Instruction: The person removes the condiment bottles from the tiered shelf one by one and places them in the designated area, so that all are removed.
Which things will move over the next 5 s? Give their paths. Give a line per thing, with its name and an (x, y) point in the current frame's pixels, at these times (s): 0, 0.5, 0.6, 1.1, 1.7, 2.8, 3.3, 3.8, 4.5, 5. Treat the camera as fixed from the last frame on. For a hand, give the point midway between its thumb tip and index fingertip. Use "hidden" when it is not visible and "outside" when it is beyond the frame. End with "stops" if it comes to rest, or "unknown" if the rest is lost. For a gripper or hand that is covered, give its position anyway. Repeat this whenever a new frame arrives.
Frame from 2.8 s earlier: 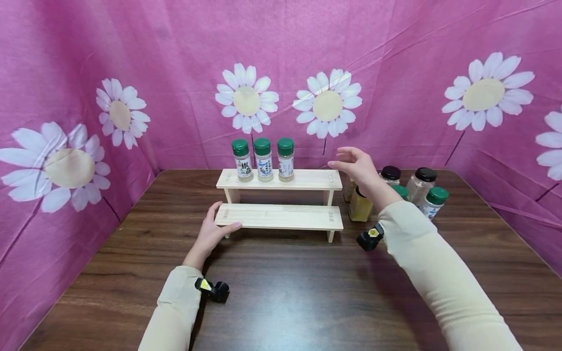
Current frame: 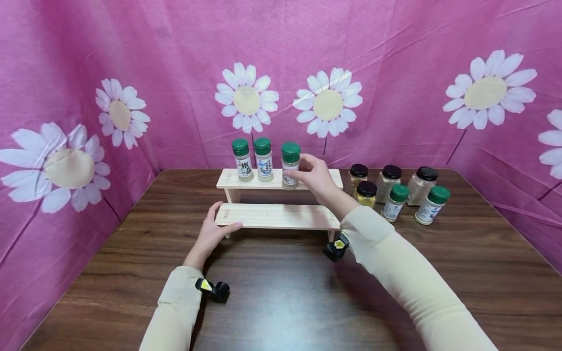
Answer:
green-capped spice bottle with pale purple label: (291, 166) (304, 174) (308, 176) (329, 187) (361, 201) (373, 216) (374, 218) (372, 223) stops
right hand: (292, 165) (307, 172) (311, 174) (333, 186) (365, 201) (379, 217) (382, 219) (378, 224) stops

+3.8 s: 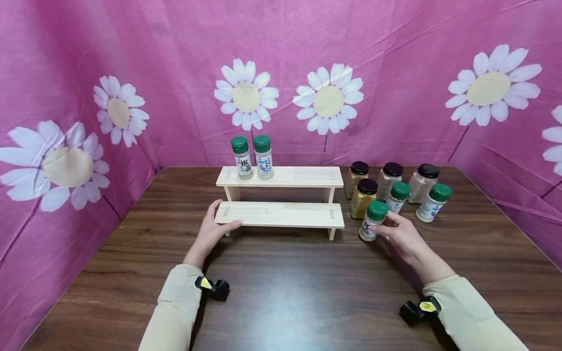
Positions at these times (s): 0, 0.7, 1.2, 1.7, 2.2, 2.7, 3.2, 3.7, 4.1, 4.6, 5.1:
right hand: (378, 223) (378, 224) (377, 223) (377, 220) (380, 212) (381, 192) (377, 173) (360, 154) (332, 146) (302, 147) (281, 153)

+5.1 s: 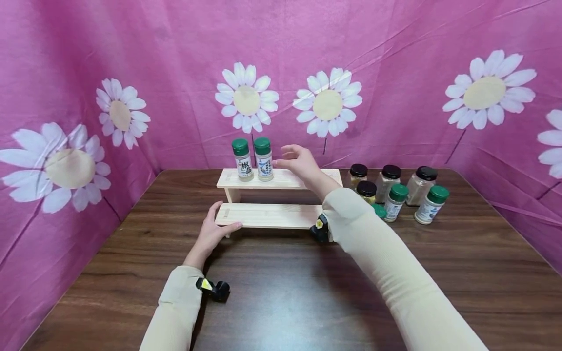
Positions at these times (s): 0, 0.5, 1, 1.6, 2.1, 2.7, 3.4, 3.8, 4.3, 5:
green-capped spice bottle with blue graphic label: (263, 160) (264, 159) (264, 160) (267, 161) (272, 162) (287, 160) (315, 160) (335, 162) (370, 167) (415, 180)
right hand: (282, 155) (271, 160) (266, 160) (268, 160) (273, 161) (289, 160) (318, 160) (337, 161) (373, 166) (421, 182)

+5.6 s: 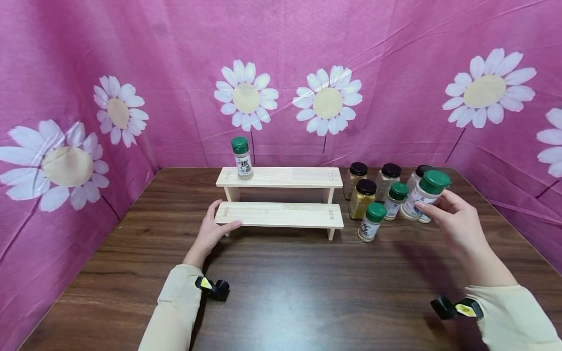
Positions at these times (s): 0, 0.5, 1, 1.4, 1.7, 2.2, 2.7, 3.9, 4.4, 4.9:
green-capped spice bottle with blue graphic label: (424, 196) (419, 207) (411, 214) (409, 218) (409, 220) (408, 222) stops
right hand: (435, 200) (430, 208) (418, 216) (416, 220) (416, 221) (415, 224) (414, 225) (417, 220) (418, 210) unknown

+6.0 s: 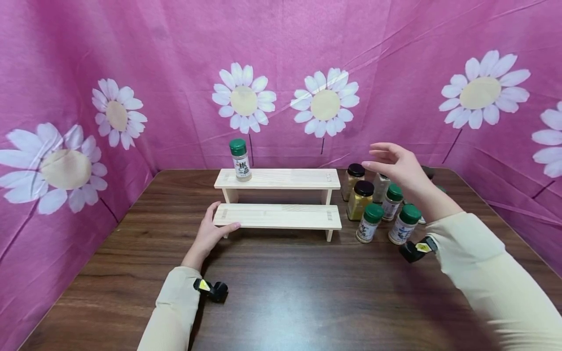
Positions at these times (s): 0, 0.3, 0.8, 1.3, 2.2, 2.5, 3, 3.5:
right hand: (374, 153) (349, 150) (313, 149) (284, 152) (250, 158) (245, 159) stops

